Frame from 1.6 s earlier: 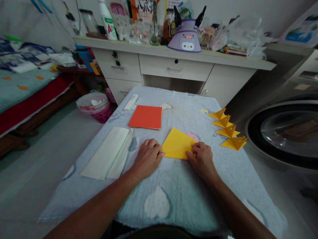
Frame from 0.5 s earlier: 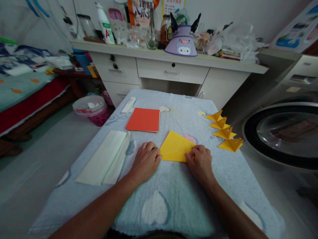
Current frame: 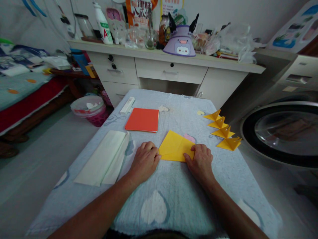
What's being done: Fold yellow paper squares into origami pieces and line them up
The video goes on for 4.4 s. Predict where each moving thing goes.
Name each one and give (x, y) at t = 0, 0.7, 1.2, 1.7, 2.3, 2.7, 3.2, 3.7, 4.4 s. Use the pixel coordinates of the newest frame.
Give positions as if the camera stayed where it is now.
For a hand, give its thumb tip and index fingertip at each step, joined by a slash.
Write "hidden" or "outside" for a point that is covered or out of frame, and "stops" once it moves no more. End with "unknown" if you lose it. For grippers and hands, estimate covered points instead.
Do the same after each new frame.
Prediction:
left hand: (159, 155)/(158, 158) (159, 155)/(158, 157) (160, 156)/(158, 157) (159, 155)/(158, 158) (152, 153)/(155, 153) (157, 157)/(156, 157) (153, 155)/(154, 156) stops
right hand: (187, 153)/(191, 150) (180, 157)/(180, 159) (172, 156)/(178, 153) (174, 157)/(169, 158) (164, 156)/(169, 155) (164, 156)/(169, 155) (161, 155)/(169, 153) (161, 155)/(169, 152) (170, 154)/(173, 154)

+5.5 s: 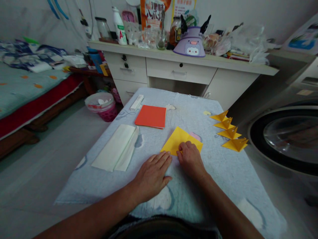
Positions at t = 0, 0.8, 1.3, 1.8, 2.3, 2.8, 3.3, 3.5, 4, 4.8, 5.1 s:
yellow paper square: (179, 139) (180, 140) (180, 143) (182, 144) (184, 144) (187, 144) (177, 132) (178, 133) (181, 140) stops
left hand: (171, 177)/(174, 159) (175, 172)/(177, 158) (178, 176)/(179, 157) (176, 174)/(179, 158) (176, 162)/(180, 153) (180, 157)/(188, 154) (165, 150)/(169, 149) (164, 152)/(168, 150) (165, 145)/(168, 147) (166, 149)/(167, 152) (162, 151)/(165, 152)
right hand: (179, 151)/(180, 150) (176, 152)/(181, 149) (188, 154)/(193, 138) (200, 155)/(206, 141) (200, 144)/(197, 140) (200, 141)/(196, 140) (190, 152)/(192, 135) (194, 147)/(188, 138) (188, 158)/(184, 155) (185, 159)/(183, 160) (183, 157)/(185, 160)

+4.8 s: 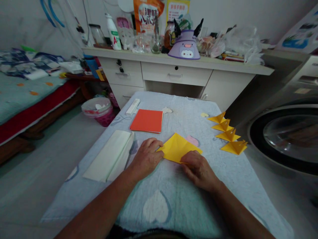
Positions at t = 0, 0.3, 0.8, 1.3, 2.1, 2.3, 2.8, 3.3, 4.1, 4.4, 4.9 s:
left hand: (162, 155)/(163, 158) (159, 157)/(161, 158) (160, 155)/(160, 157) (159, 154)/(160, 157) (178, 175)/(184, 167) (178, 176)/(184, 167) (178, 176)/(184, 167) (178, 176)/(184, 167) (165, 160)/(170, 156) (159, 154)/(161, 155) (158, 155)/(159, 156)
right hand: (183, 166)/(180, 167) (181, 164)/(182, 166) (183, 160)/(184, 160) (188, 157)/(189, 161) (188, 157)/(191, 158) (190, 156)/(193, 154) (191, 156)/(194, 153) (191, 156)/(194, 152) (181, 163)/(177, 163) (179, 162)/(177, 166) (176, 166)/(169, 162)

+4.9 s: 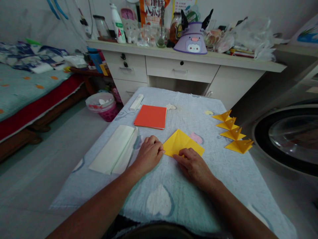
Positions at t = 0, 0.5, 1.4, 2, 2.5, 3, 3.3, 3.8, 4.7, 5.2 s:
left hand: (162, 151)/(162, 151) (160, 151)/(162, 152) (161, 149)/(161, 151) (161, 148)/(161, 150) (161, 148)/(161, 150) (156, 146)/(158, 147) (155, 146)/(160, 146) (157, 148)/(158, 149) (158, 149)/(157, 146) (160, 148)/(158, 143)
right hand: (179, 162)/(172, 158) (179, 163)/(172, 158) (173, 171)/(170, 157) (169, 174)/(170, 155) (165, 175)/(168, 158) (164, 173)/(164, 153) stops

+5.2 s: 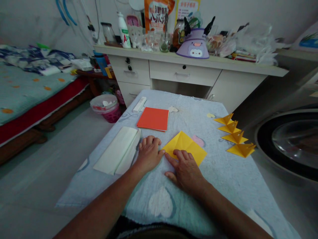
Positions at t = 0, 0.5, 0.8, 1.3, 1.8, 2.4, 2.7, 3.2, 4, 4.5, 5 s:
left hand: (162, 150)/(160, 145) (160, 150)/(160, 145) (166, 155)/(172, 154) (169, 166)/(175, 161) (167, 165)/(178, 161) (167, 165)/(178, 162) (181, 161)/(188, 147) (179, 164)/(187, 165) (164, 155)/(170, 157) (163, 159)/(165, 158) (164, 155)/(165, 157)
right hand: (163, 173)/(165, 154) (173, 177)/(173, 158) (173, 178)/(173, 158) (178, 181)/(178, 160) (190, 186)/(188, 165) (200, 187)/(196, 171) (202, 154)/(196, 153) (201, 155)/(193, 147) (189, 169)/(184, 167) (187, 162)/(186, 163) (188, 158)/(190, 162)

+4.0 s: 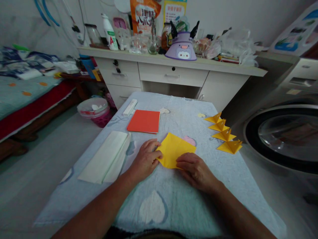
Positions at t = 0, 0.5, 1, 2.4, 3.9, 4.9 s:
left hand: (156, 158)/(162, 159) (155, 162)/(157, 161) (156, 159)/(157, 160) (165, 158)/(161, 160) (164, 157)/(160, 160) (157, 156)/(156, 158)
right hand: (180, 171)/(175, 169) (179, 164)/(178, 164) (180, 159)/(182, 163) (185, 158)/(186, 155) (177, 180)/(175, 161) (167, 176)/(167, 165)

